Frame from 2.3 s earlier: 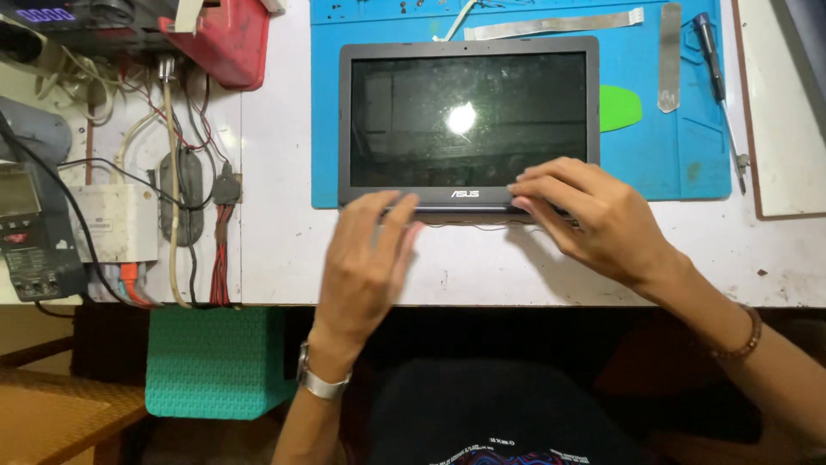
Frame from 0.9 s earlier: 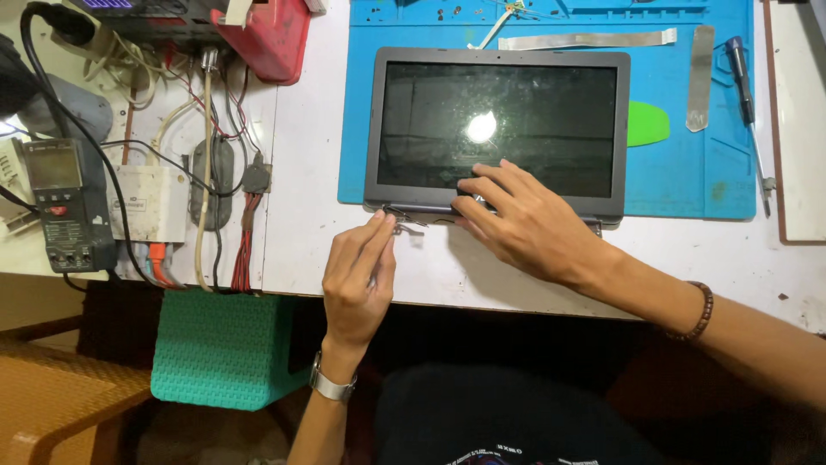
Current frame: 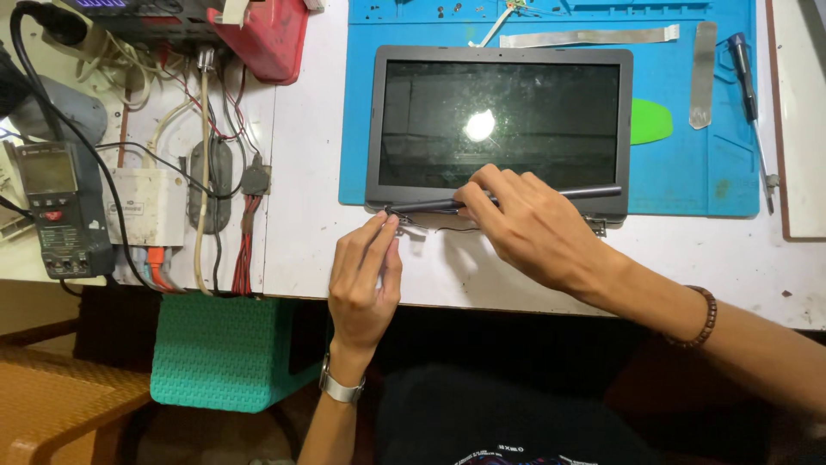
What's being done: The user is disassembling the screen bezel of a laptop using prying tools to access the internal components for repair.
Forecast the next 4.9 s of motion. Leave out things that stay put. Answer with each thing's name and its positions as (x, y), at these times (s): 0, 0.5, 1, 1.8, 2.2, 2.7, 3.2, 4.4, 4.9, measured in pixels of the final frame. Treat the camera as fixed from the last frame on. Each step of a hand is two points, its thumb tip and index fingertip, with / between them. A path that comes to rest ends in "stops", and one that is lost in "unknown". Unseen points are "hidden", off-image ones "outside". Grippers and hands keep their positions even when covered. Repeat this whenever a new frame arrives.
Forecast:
dark laptop hinge cover strip: (506, 200) (581, 154) outside outside outside outside outside hidden hidden
gray ASUS screen bezel: (499, 130) (499, 130) (499, 130) (499, 130) (501, 130) (502, 116) (510, 118) (507, 111) (509, 110)
left hand: (394, 239)/(398, 218) (393, 240)/(394, 218) (399, 242)/(402, 222) (392, 229)/(393, 206) (531, 192)/(536, 171) (542, 144)/(543, 135) (549, 221)/(595, 206) (556, 212)/(595, 200) (565, 205)/(598, 198)
right hand: (471, 205)/(474, 203) (545, 149)/(535, 129) outside outside (617, 143)/(646, 141) (623, 131)/(650, 136) (643, 147)/(649, 146) (642, 132)/(649, 126) (644, 134)/(654, 126)

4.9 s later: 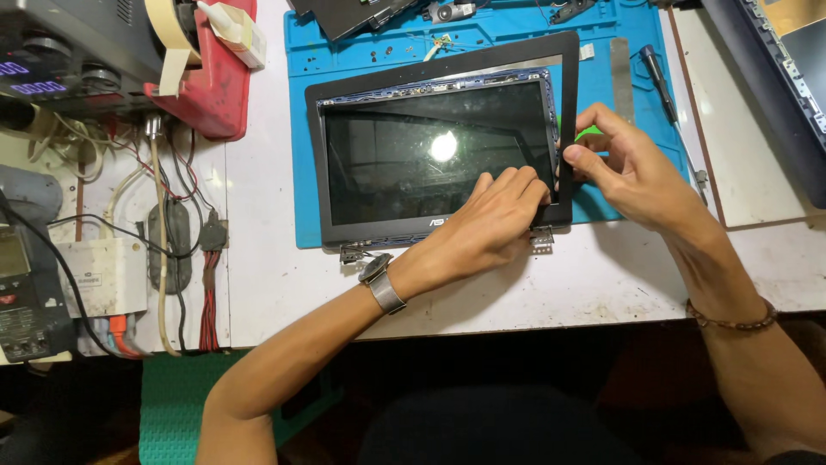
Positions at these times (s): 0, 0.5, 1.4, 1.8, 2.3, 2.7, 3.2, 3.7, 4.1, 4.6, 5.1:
left hand: (505, 224)/(532, 215) (501, 222)/(530, 217) (499, 220)/(531, 217) (502, 218)/(521, 220) (501, 224)/(522, 233) (478, 242)/(521, 231) (479, 240)/(523, 231) (473, 241)/(523, 228) (472, 237)/(524, 228) (464, 229)/(498, 223) (502, 230)/(501, 212)
right hand: (565, 151)/(572, 143) (566, 151)/(573, 141) (566, 150)/(571, 138) (565, 143)/(566, 138) (558, 199)/(572, 195) (559, 195)/(576, 200) (559, 194)/(579, 201) (562, 194)/(580, 201) (565, 195)/(581, 202) (562, 185)/(571, 191) (559, 179)/(570, 186)

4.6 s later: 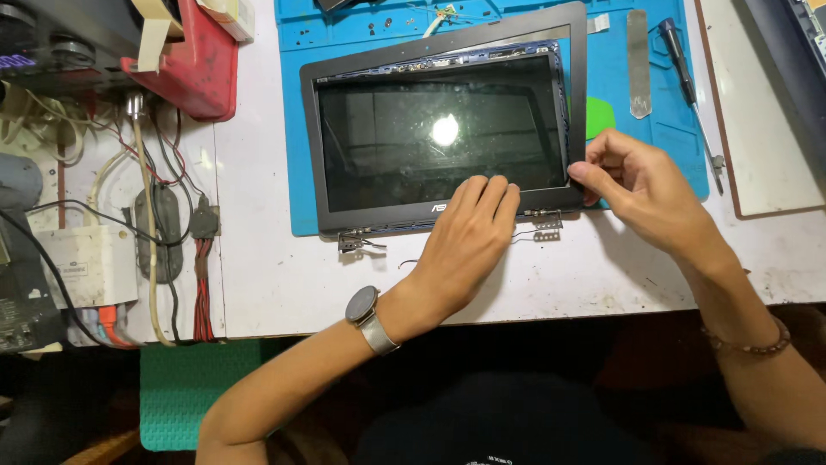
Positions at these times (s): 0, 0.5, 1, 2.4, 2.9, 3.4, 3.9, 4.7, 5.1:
left hand: (468, 217)/(504, 211) (507, 217)/(507, 198) (505, 215)/(508, 198) (472, 224)/(469, 177) (490, 214)/(488, 189) (487, 217)/(494, 186) (487, 217)/(490, 188) stops
right hand: (573, 170)/(581, 177) (570, 164)/(580, 171) (574, 166)/(585, 173) (492, 216)/(503, 188) (497, 214)/(504, 188) (514, 216)/(516, 187) (508, 221)/(517, 187) (513, 215)/(516, 186) (513, 210)/(516, 187)

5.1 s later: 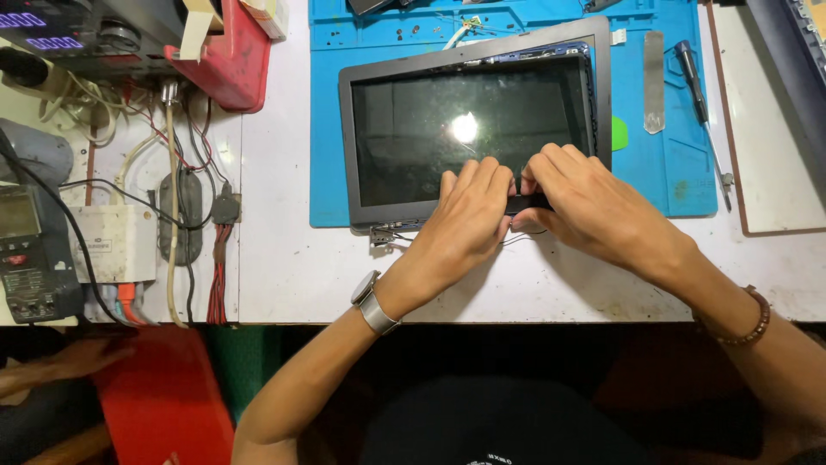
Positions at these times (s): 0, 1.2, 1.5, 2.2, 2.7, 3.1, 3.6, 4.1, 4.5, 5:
gray ASUS screen bezel: (476, 128) (477, 127) (476, 130) (467, 131) (466, 132) (468, 128) (466, 131) (466, 140) stops
left hand: (503, 224)/(509, 198) (495, 227)/(503, 187) (334, 206)/(358, 160) (349, 127)/(327, 106) (355, 140)/(352, 130) (349, 165)/(345, 164) (349, 173)/(339, 170) (343, 187)/(326, 117) (361, 234)/(360, 211) (360, 233)/(362, 210)
right hand: (527, 216)/(532, 194) (516, 221)/(534, 196) (516, 226)/(533, 197) (500, 220)/(517, 182) (354, 194)/(358, 192) (352, 190)/(362, 191) (418, 233)/(384, 217) (400, 227)/(373, 210) (413, 237)/(408, 202) (402, 238)/(394, 201)

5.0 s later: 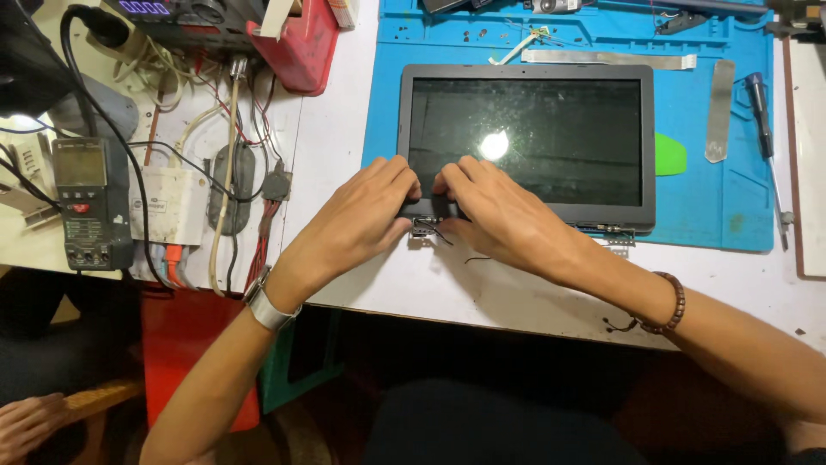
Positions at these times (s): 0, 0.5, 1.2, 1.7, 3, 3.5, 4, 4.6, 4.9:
gray ASUS screen bezel: (527, 145) (524, 143) (540, 131) (545, 128) (542, 135) (539, 130) (538, 135) (531, 138) (531, 136)
left hand: (407, 222)/(413, 200) (469, 229)/(478, 201) (534, 213)/(553, 231) (516, 222)/(555, 231) (522, 217)/(525, 227) (505, 219)/(522, 223) (520, 234)/(522, 214) (490, 220)/(495, 195) (491, 222)/(496, 197)
right hand: (447, 233)/(445, 196) (578, 244)/(587, 200) (588, 229)/(605, 211) (592, 226)/(619, 225) (561, 239)/(562, 198) (564, 205)/(562, 221) (548, 213)/(563, 219) (513, 231)/(523, 209) (508, 229)/(514, 202)

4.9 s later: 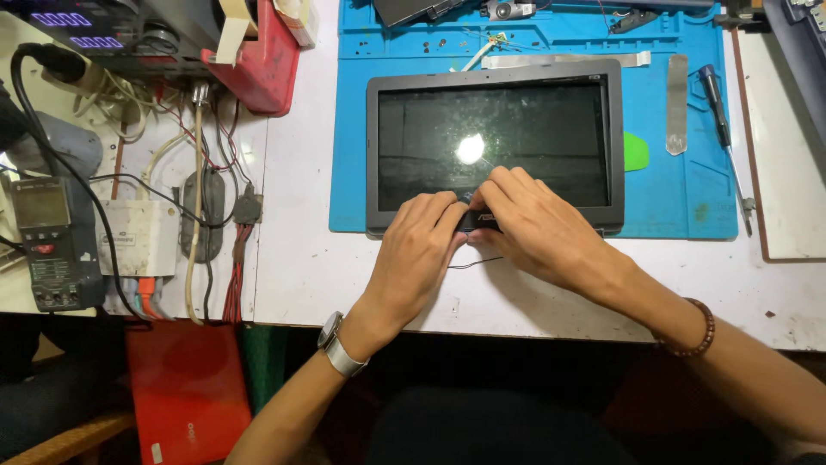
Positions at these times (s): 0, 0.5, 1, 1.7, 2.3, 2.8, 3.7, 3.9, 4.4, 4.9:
left hand: (461, 234)/(465, 208) (461, 231)/(462, 212) (442, 236)/(439, 208) (433, 241)/(430, 209) (437, 236)/(430, 212) (432, 235)/(431, 210) (431, 236)/(434, 210) (431, 236)/(434, 210) (432, 237)/(431, 211) (436, 240)/(428, 216)
right hand: (481, 239)/(484, 212) (481, 239)/(483, 214) (481, 238)/(483, 212) (451, 245)/(453, 211) (452, 243)/(454, 212) (452, 245)/(453, 213) (453, 246)/(452, 214) (454, 248)/(455, 216) (456, 246)/(456, 215) (472, 225)/(478, 214)

